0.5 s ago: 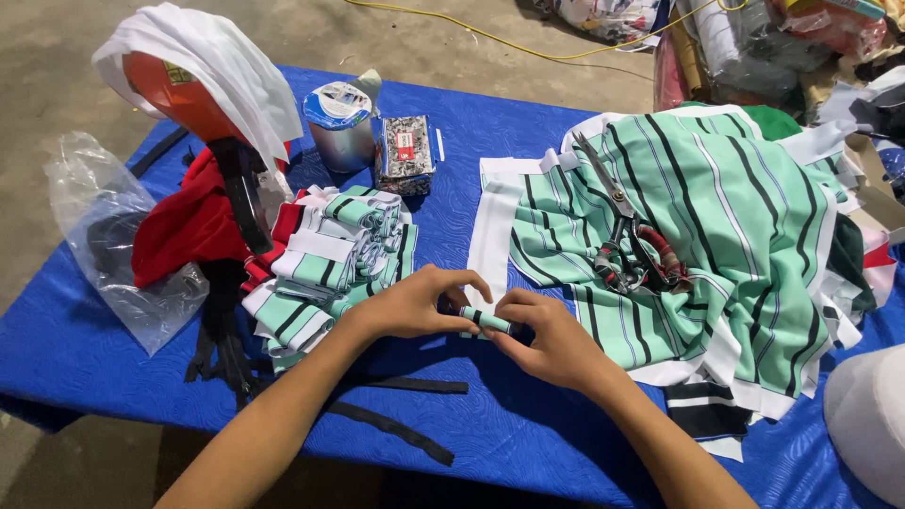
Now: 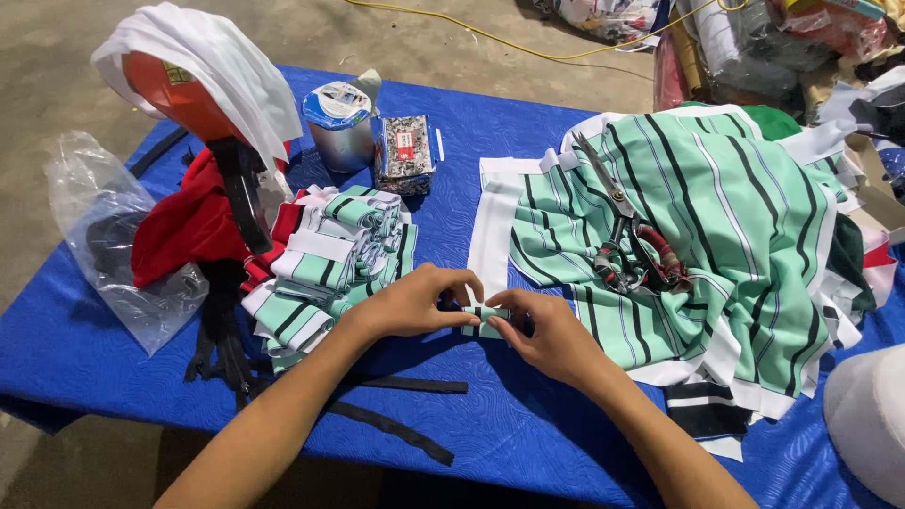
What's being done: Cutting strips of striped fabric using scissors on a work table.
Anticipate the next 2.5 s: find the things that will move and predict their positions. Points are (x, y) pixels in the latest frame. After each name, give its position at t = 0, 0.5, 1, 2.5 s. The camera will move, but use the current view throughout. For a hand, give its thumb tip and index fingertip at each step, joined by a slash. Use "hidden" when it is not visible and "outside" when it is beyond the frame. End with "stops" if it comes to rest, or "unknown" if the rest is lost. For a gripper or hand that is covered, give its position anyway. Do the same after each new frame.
right hand: (495, 321)/(492, 312) (493, 337)/(492, 318) (488, 345)/(496, 337) (487, 355)/(495, 348)

